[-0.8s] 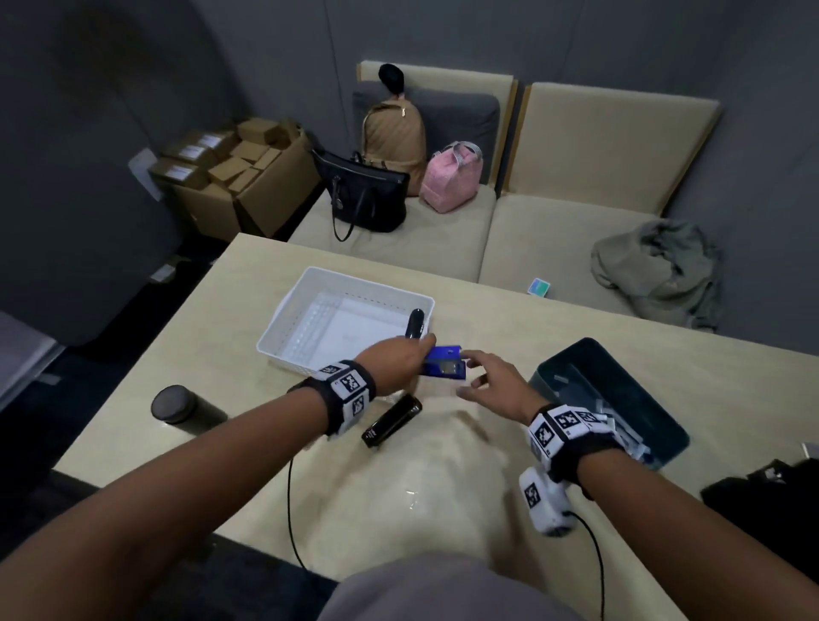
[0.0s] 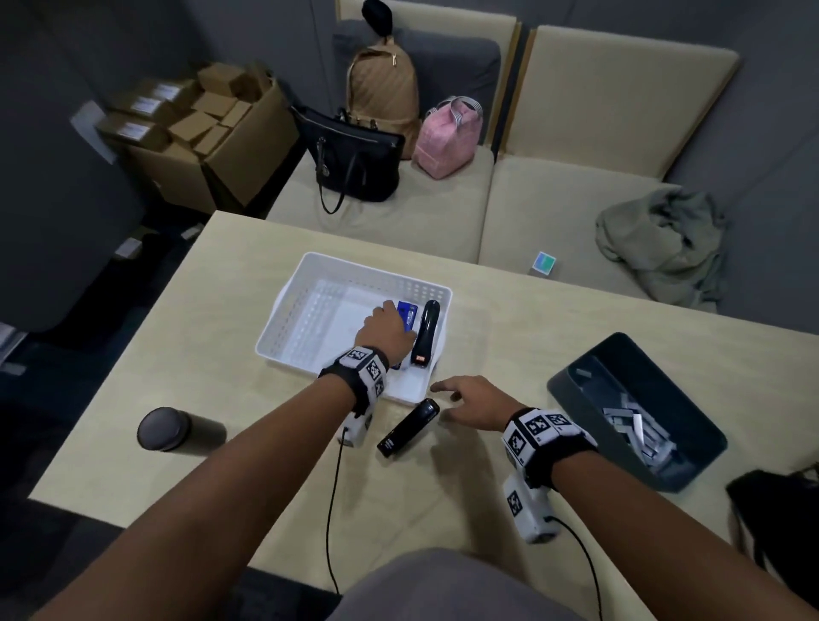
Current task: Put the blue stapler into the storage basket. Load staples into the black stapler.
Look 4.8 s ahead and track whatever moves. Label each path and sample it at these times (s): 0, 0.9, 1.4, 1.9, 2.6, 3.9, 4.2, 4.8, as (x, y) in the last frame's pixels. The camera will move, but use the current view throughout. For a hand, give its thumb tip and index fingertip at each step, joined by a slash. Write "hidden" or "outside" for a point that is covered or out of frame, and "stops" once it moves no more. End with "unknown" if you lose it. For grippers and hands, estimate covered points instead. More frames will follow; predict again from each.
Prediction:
black stapler: (408, 428) (566, 491) (519, 471) (523, 480) (525, 469) (523, 453) stops
left hand: (408, 331)/(393, 317) (565, 501)/(564, 475) (491, 465)/(490, 447) (518, 487)/(532, 465) (522, 473)/(532, 455) (512, 481)/(524, 456) (512, 480)/(526, 457) (529, 453)/(541, 434)
right hand: (445, 414)/(431, 390) (580, 516)/(571, 494) (580, 507)/(579, 492) (586, 500)/(579, 489) (659, 406)/(638, 406) (653, 421)/(635, 421) (642, 441)/(642, 426) (635, 404)/(644, 405)

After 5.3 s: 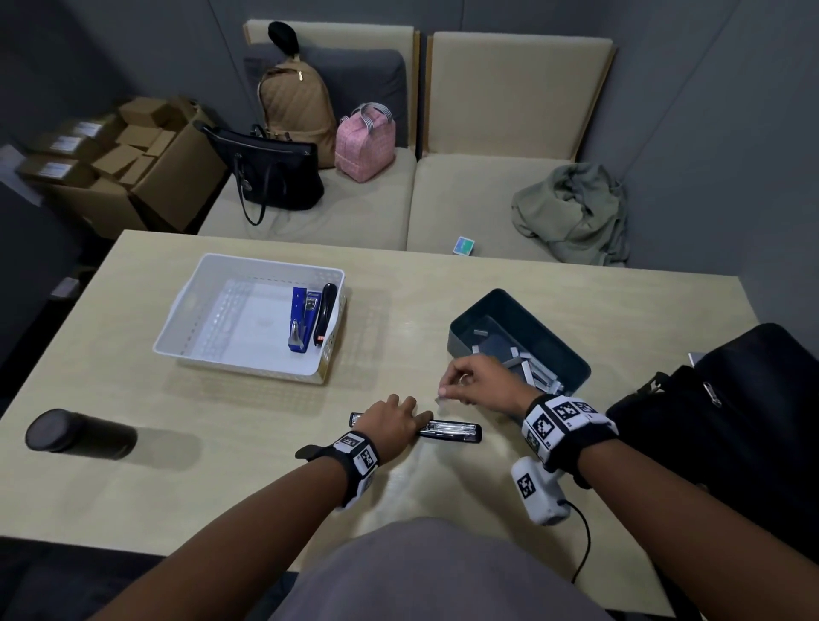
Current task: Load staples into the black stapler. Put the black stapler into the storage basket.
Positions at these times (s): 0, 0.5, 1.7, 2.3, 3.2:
black stapler: (422, 428) (417, 437) (420, 436) (445, 432) (406, 382)
strip of staples: (442, 401) (439, 426) hidden hidden hidden
left hand: (408, 421)/(425, 407) (402, 429)/(420, 414) (384, 430)/(392, 415) (432, 427)/(433, 410) (405, 378)/(406, 376)
right hand: (441, 393)/(445, 392) (453, 434)/(454, 430) (468, 442)/(466, 440) (467, 439)/(455, 404) (420, 386)/(418, 353)

